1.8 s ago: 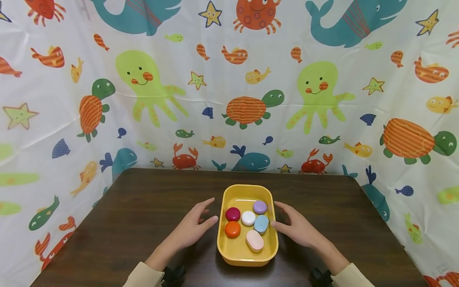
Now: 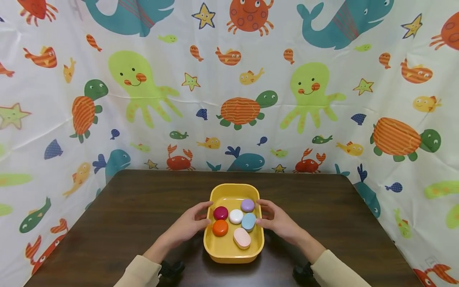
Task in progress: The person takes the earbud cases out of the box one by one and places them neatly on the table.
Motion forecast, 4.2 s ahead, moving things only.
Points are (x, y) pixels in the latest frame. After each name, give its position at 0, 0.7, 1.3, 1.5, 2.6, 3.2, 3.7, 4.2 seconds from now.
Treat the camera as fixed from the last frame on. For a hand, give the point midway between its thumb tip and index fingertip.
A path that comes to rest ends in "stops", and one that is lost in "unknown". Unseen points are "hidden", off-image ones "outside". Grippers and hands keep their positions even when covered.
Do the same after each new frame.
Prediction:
yellow plastic box: (234, 223) (226, 221) (220, 220) (219, 219) (210, 217) (204, 214) (201, 214) (198, 214)
pale pink earbud case: (242, 238) (234, 236) (229, 235) (228, 234) (219, 231) (213, 229) (211, 228) (207, 227)
light blue earbud case: (248, 222) (241, 220) (236, 218) (235, 218) (226, 216) (221, 214) (218, 213) (215, 213)
left hand: (199, 209) (191, 208) (186, 207) (185, 207) (176, 205) (172, 202) (170, 201) (167, 200)
right hand: (241, 208) (234, 206) (229, 205) (228, 204) (218, 202) (213, 200) (211, 199) (207, 199)

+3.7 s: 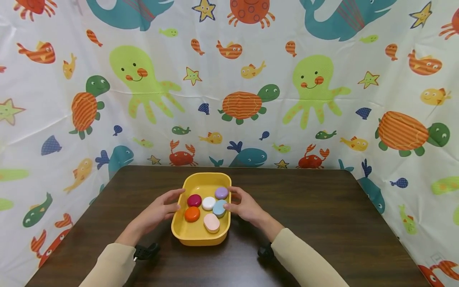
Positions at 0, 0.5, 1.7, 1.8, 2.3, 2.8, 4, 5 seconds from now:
yellow plastic box: (202, 209) (199, 208) (190, 207) stops
pale pink earbud case: (212, 222) (208, 222) (199, 222) (199, 221) (200, 221) (200, 221) hidden hidden
light blue earbud case: (219, 208) (216, 208) (206, 208) (206, 207) stops
left hand: (171, 195) (168, 195) (160, 195) (160, 195) stops
right hand: (212, 195) (209, 194) (199, 194) (199, 194) (202, 192) (194, 192) (182, 218) (173, 222)

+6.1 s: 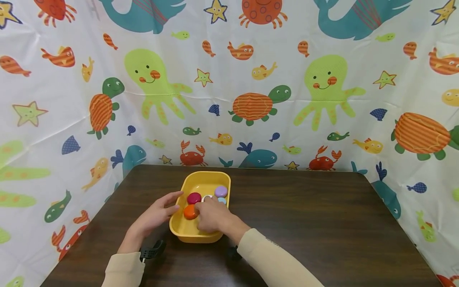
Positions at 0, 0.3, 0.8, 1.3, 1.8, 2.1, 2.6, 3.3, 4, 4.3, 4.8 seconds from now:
pale pink earbud case: hidden hidden hidden hidden hidden hidden (237, 187) (247, 188) (249, 193) hidden hidden
right hand: (186, 220) (186, 217) (186, 214) (194, 208) (203, 201) (209, 195) (222, 187) (231, 187) (234, 191) stops

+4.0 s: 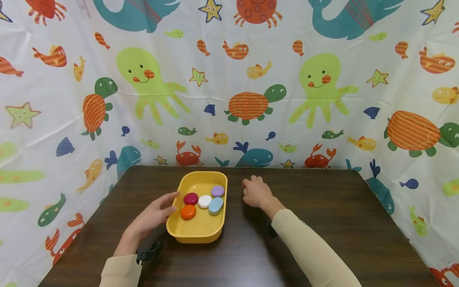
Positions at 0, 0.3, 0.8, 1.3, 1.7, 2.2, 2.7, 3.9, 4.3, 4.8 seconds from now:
right hand: (230, 190) (232, 191) (232, 192) (232, 192) (233, 191) (232, 191) (233, 193) (233, 190) (228, 185) (216, 183)

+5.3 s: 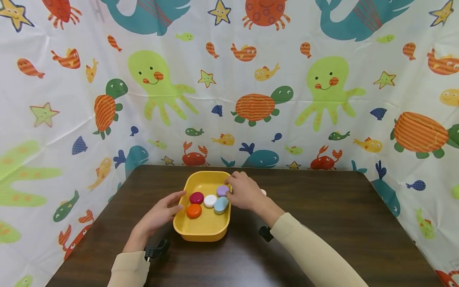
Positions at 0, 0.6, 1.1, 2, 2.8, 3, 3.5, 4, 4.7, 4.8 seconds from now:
light blue earbud case: (221, 205) (221, 205) hidden hidden hidden hidden (207, 216) (205, 216) stops
right hand: (212, 188) (204, 198) (201, 204) (194, 208) (193, 210) (191, 212) (194, 216) (193, 215) (189, 216) (189, 214)

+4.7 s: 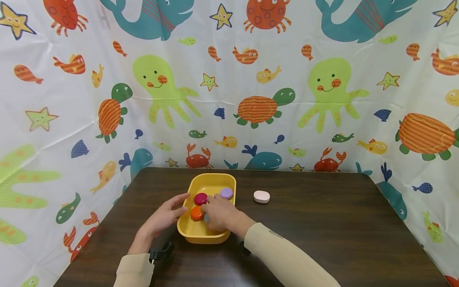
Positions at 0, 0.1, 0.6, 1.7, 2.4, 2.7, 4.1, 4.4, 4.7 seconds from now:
light blue earbud case: (207, 218) (207, 215) (210, 211) (227, 198) (248, 187) (254, 187) (272, 195) stops
right hand: (192, 218) (192, 216) (193, 211) (211, 197) (232, 187) (238, 186) (255, 195) stops

